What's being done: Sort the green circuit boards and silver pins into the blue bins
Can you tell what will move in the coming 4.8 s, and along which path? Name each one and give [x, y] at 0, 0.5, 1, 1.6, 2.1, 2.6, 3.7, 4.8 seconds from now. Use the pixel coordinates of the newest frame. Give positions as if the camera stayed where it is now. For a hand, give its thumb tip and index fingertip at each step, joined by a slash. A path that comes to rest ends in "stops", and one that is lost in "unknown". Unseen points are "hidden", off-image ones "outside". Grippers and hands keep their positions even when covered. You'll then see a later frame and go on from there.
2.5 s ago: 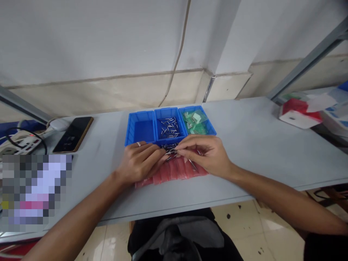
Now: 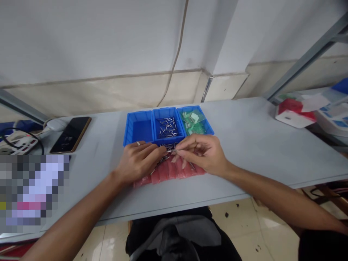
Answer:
left hand: [163, 154]/[163, 152] [162, 153]/[159, 154] [162, 152]/[159, 154] [162, 152]/[163, 148] [160, 152]/[159, 150] [155, 149]/[155, 149] [158, 151]/[158, 150] [166, 160]/[168, 158]
right hand: [181, 155]/[178, 149] [182, 139]/[175, 130] [176, 153]/[168, 152] [178, 148]/[177, 145] [178, 148]/[176, 144] [175, 153]/[166, 151] [174, 152]/[170, 153] [174, 161]/[176, 156]

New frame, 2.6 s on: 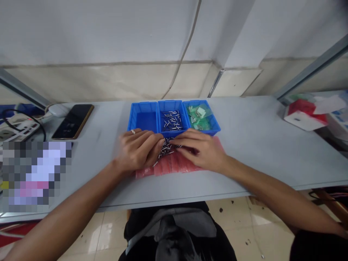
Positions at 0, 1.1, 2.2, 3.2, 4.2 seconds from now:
silver pin: hidden hidden [178, 151] [182, 137] hidden
left hand: [160, 141]/[161, 141] [163, 143]/[164, 142] [170, 154]/[173, 151] [165, 146]/[164, 147] [164, 145]/[162, 148]
right hand: [180, 147]/[171, 144] [180, 145]/[175, 146] [180, 154]/[183, 149] [187, 138]/[185, 134] [177, 156]/[170, 152]

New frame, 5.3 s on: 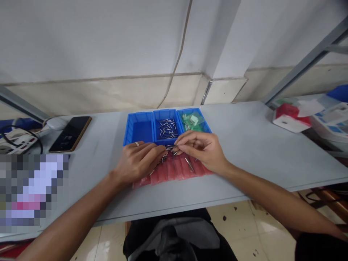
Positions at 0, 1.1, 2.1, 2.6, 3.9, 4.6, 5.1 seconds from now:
left hand: [163, 153]/[163, 150] [164, 154]/[162, 152] [157, 151]/[158, 149] [156, 150]/[157, 149] [163, 155]/[162, 151] [156, 151]/[157, 152] [158, 151]/[157, 152]
right hand: [181, 149]/[179, 146] [179, 153]/[177, 149] [179, 144]/[172, 132] [173, 157]/[167, 154] [178, 151]/[177, 146] [177, 152]/[168, 147] [175, 156]/[167, 157]

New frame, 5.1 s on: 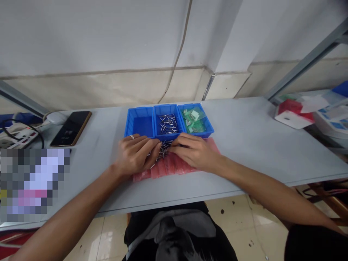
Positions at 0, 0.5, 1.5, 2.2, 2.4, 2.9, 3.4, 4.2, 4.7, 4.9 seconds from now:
left hand: [158, 145]/[158, 147] [163, 148]/[162, 146] [158, 145]/[160, 142] [157, 144]/[159, 143] [157, 145]/[160, 143] [158, 145]/[160, 143] [159, 146]/[161, 144] [162, 148]/[164, 145] [165, 151]/[169, 145] [164, 151]/[167, 150]
right hand: [175, 151]/[168, 151] [179, 145]/[177, 141] [183, 135]/[176, 124] [175, 151]/[168, 149] [175, 152]/[168, 151] [175, 153]/[169, 151] [175, 152]/[170, 151] [175, 151]/[171, 147] stops

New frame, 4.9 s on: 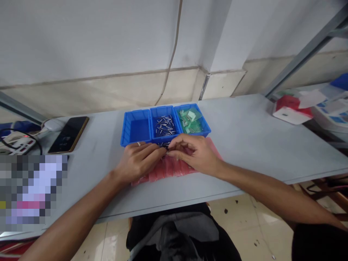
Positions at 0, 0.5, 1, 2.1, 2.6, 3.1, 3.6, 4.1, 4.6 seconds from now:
left hand: [160, 154]/[164, 152] [156, 149]/[160, 144] [160, 153]/[161, 148] [153, 149]/[155, 149] [164, 157]/[162, 153] [166, 162]/[169, 158] [163, 154]/[160, 152] [153, 149]/[153, 151] [154, 150]/[154, 152]
right hand: [170, 154]/[170, 150] [175, 155]/[170, 146] [177, 149]/[174, 146] [175, 150]/[167, 152] [175, 146]/[171, 134] [169, 163]/[166, 138] [175, 151]/[172, 148] [175, 146]/[167, 141] [167, 164]/[157, 159]

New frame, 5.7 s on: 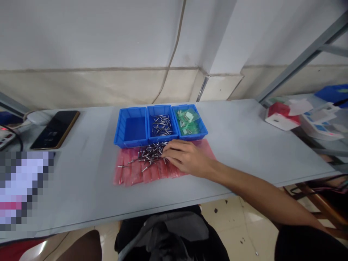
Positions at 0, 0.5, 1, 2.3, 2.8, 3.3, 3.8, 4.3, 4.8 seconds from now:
silver pin: hidden hidden hidden hidden [169, 143] [175, 137] [166, 142] [168, 140] hidden
right hand: [167, 155]/[161, 158] [168, 154]/[161, 157] [177, 140]/[176, 126] [173, 142]/[167, 141] [173, 144]/[170, 144] [177, 140]/[177, 138] [174, 145]/[173, 140] [174, 139]/[172, 136] [165, 160]/[158, 160]

